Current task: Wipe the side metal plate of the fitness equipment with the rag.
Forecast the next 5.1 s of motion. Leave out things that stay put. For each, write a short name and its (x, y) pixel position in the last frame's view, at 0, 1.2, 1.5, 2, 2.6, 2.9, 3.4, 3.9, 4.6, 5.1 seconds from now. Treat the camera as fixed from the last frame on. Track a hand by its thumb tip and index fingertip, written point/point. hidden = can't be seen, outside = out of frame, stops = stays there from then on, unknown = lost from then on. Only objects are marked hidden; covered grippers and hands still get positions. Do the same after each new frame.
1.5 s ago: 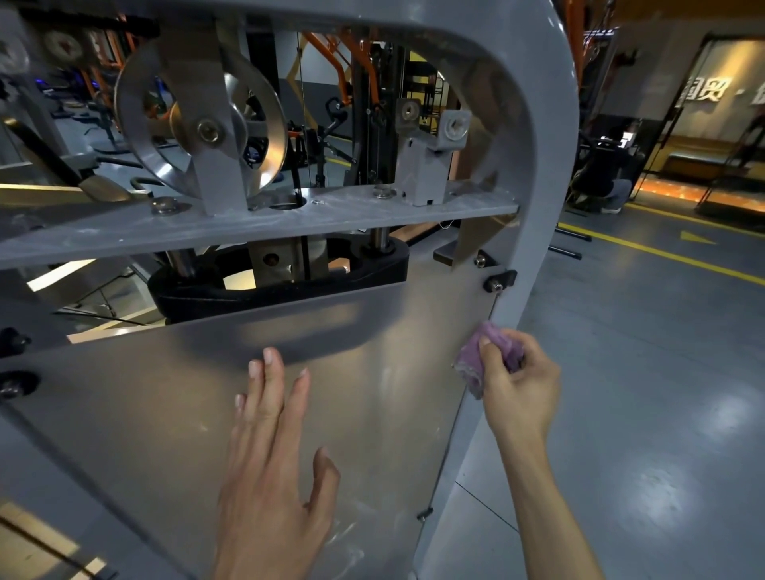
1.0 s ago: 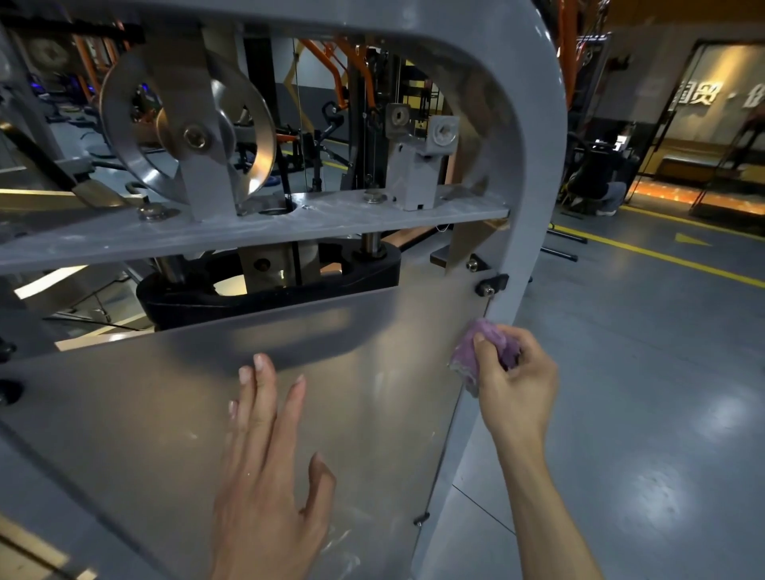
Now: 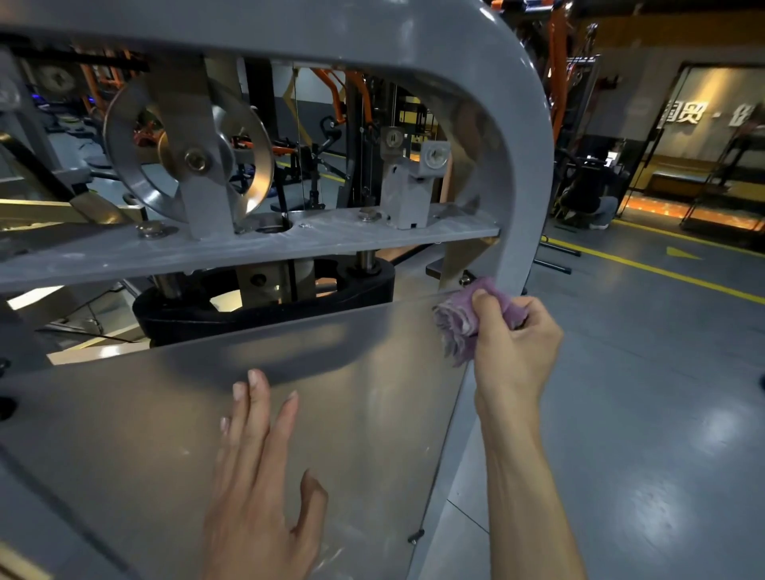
purple rag: (469, 316) (508, 327) (506, 324) (495, 337) (507, 320) (503, 316) (463, 342) (482, 346) (517, 305) (487, 274)
left hand: (308, 478)/(293, 390) (304, 476)/(293, 394) (310, 477)/(298, 395) (313, 476)/(301, 397) (313, 477)/(300, 396) (316, 475)/(303, 394) (322, 473)/(305, 396) (315, 476)/(299, 395) stops
right hand: (482, 293)/(487, 316) (506, 317)/(504, 331) (503, 308)/(502, 317) (492, 321)/(488, 324) (502, 308)/(498, 305) (492, 314)/(488, 304) (460, 343)/(468, 346) (471, 344)/(478, 340) (507, 289)/(499, 285) (486, 277)/(483, 276)

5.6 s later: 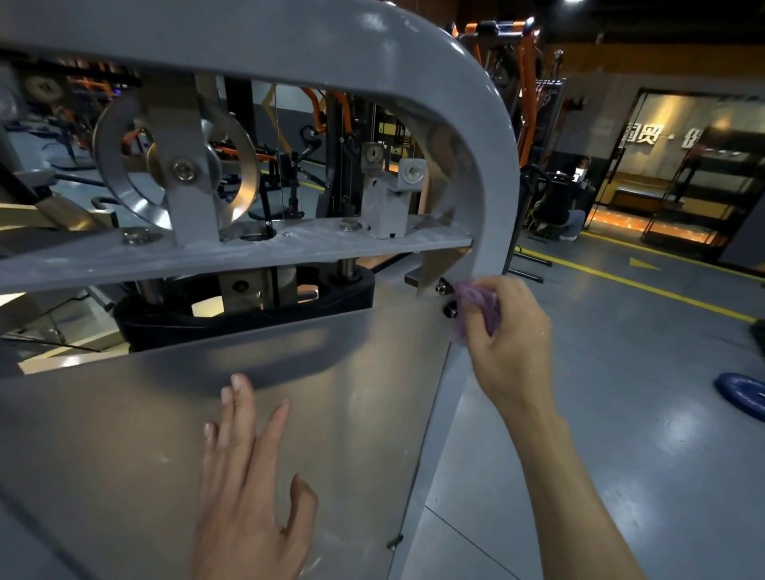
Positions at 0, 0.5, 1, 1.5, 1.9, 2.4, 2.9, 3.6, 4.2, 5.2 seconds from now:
purple rag: (476, 307) (466, 352) (440, 354) (416, 361) (388, 366) (309, 386) (244, 404) (35, 458) (13, 474) (11, 522)
left hand: (295, 483)/(283, 401) (287, 484)/(277, 404) (282, 487)/(277, 403) (252, 525)/(255, 450) (219, 543)/(228, 469) (127, 572)/(114, 485) outside/(0, 496) outside outside outside
right hand: (470, 294)/(469, 295) (469, 350)/(465, 336) (437, 356)/(433, 343) (412, 359)/(416, 349) (381, 361)/(391, 350) (307, 382)/(323, 374) (245, 394)/(259, 416) (41, 452)/(60, 473) (29, 467)/(42, 488) (17, 505)/(48, 526)

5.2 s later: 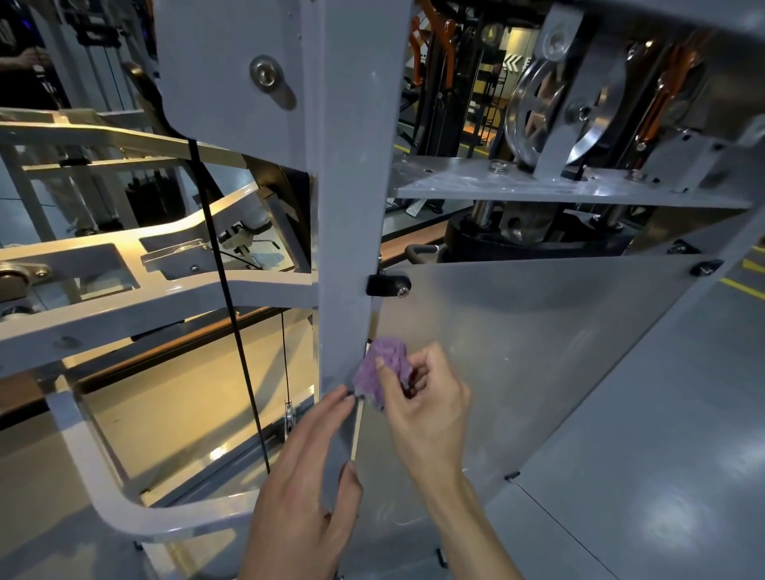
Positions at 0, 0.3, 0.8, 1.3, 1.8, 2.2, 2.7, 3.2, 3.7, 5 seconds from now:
purple rag: (382, 370) (390, 351) (396, 397) (407, 373) (449, 364) (463, 363) (495, 355) (526, 352) (537, 352) (628, 339)
left hand: (353, 470)/(355, 394) (363, 472)/(365, 401) (362, 482)/(367, 407) (347, 477)/(351, 404) (366, 460)/(372, 395) (374, 459)/(378, 389) (381, 460)/(387, 388) (410, 451)/(423, 385) (456, 431)/(464, 381) (556, 400)/(562, 358)
right hand: (384, 359)/(407, 377) (392, 342)/(414, 361) (393, 393)/(409, 390) (406, 369)/(418, 362) (450, 358)/(459, 357) (463, 353)/(470, 356) (492, 347)/(497, 348) (524, 343)/(532, 342) (537, 349)/(546, 343) (623, 337)/(637, 332)

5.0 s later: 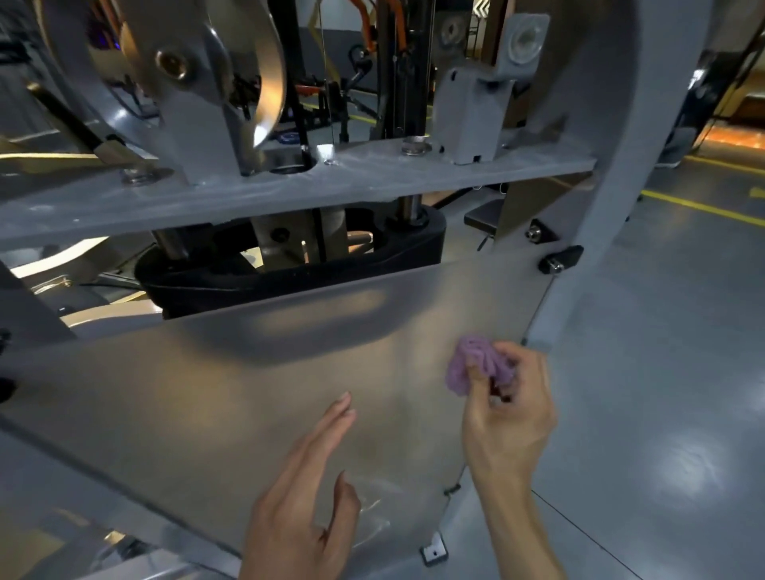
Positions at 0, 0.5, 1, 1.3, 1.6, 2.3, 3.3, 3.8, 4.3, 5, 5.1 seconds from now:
purple rag: (479, 365) (518, 356) (497, 365) (520, 347) (503, 386) (478, 435) (540, 399) (497, 393) (508, 387) (476, 406) (519, 393)
left hand: (347, 481)/(365, 415) (385, 479)/(403, 416) (403, 484)/(418, 421) (409, 491)/(426, 421) (414, 490)/(428, 430) (520, 494)/(477, 447) (471, 478)/(474, 455) (426, 504)/(438, 484) (424, 516)/(438, 501) (381, 522)/(387, 513) (367, 541)/(375, 516)
right hand: (478, 360)/(486, 356) (519, 348)/(528, 344) (494, 362)/(503, 354) (521, 342)/(530, 338) (500, 377)/(507, 375) (472, 421)/(475, 429) (534, 413)/(543, 378) (505, 402)/(501, 381) (516, 406)/(510, 371) (477, 419)/(478, 389) (518, 403)/(525, 375)

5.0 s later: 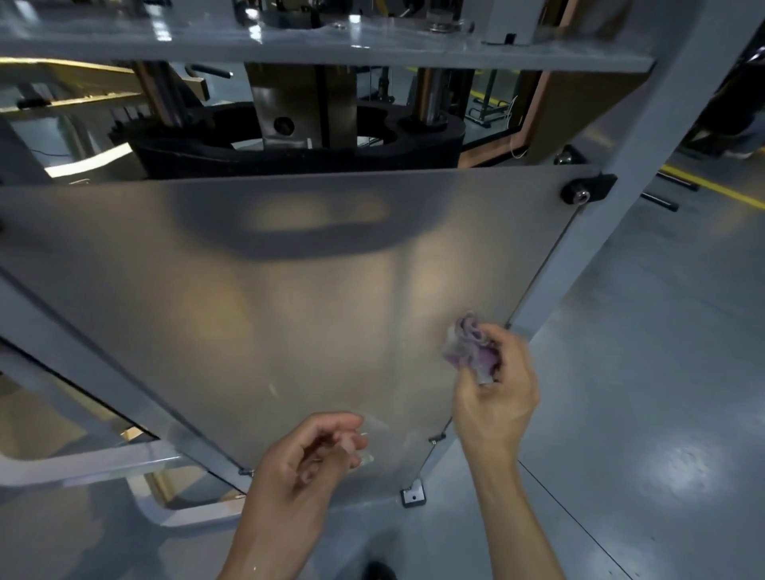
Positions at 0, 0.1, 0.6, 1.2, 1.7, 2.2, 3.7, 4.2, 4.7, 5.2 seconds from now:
purple rag: (471, 347) (518, 339) (478, 338) (408, 339) (332, 346) (297, 346) (115, 391) (93, 464) outside outside
left hand: (357, 434)/(363, 425) (341, 446)/(352, 426) (240, 438)/(236, 416) (164, 442)/(149, 383) (156, 437)/(142, 370) (127, 454)/(112, 377) (72, 449)/(86, 417) (36, 490)/(33, 491) outside outside
right hand: (470, 359)/(476, 330) (515, 350)/(527, 321) (482, 351)/(484, 327) (413, 350)/(413, 324) (330, 359)/(330, 338) (309, 356)/(293, 346) (122, 397)/(103, 372) (70, 476)/(105, 448) (161, 536)/(167, 552) outside

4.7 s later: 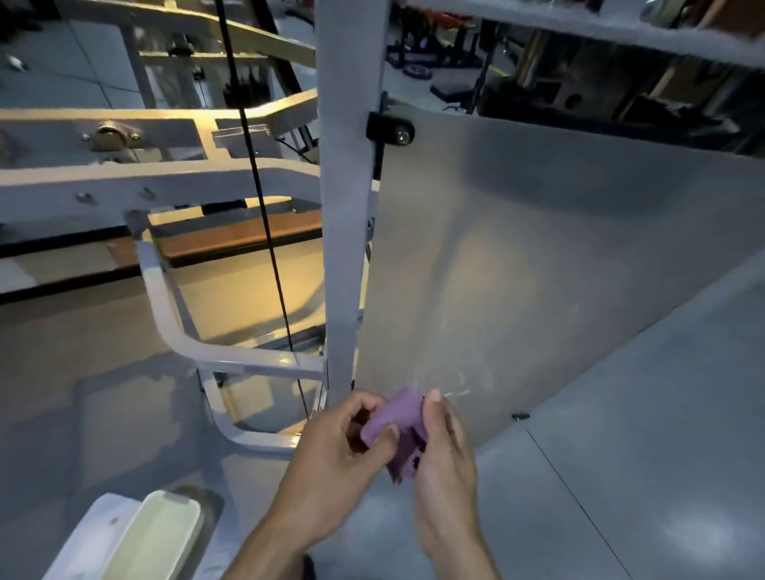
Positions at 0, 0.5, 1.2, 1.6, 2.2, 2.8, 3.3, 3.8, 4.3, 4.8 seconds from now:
purple rag: (399, 428) (435, 451) (398, 388) (424, 287) (382, 302) (383, 283) (386, 312) (379, 324) (380, 314) (400, 284)
left hand: (395, 427)/(393, 432) (440, 435)/(440, 440) (353, 403)/(353, 389) (365, 347)/(369, 310) (373, 361)/(376, 321) (380, 350)/(387, 325) stops
right hand: (435, 388)/(394, 414) (424, 433)/(406, 444) (382, 387)/(392, 382) (423, 292)/(423, 271) (382, 294)/(381, 284) (389, 281)/(392, 271) (388, 308)/(388, 300) (382, 322)/(380, 312) (384, 314)/(387, 303) (411, 287)/(411, 290)

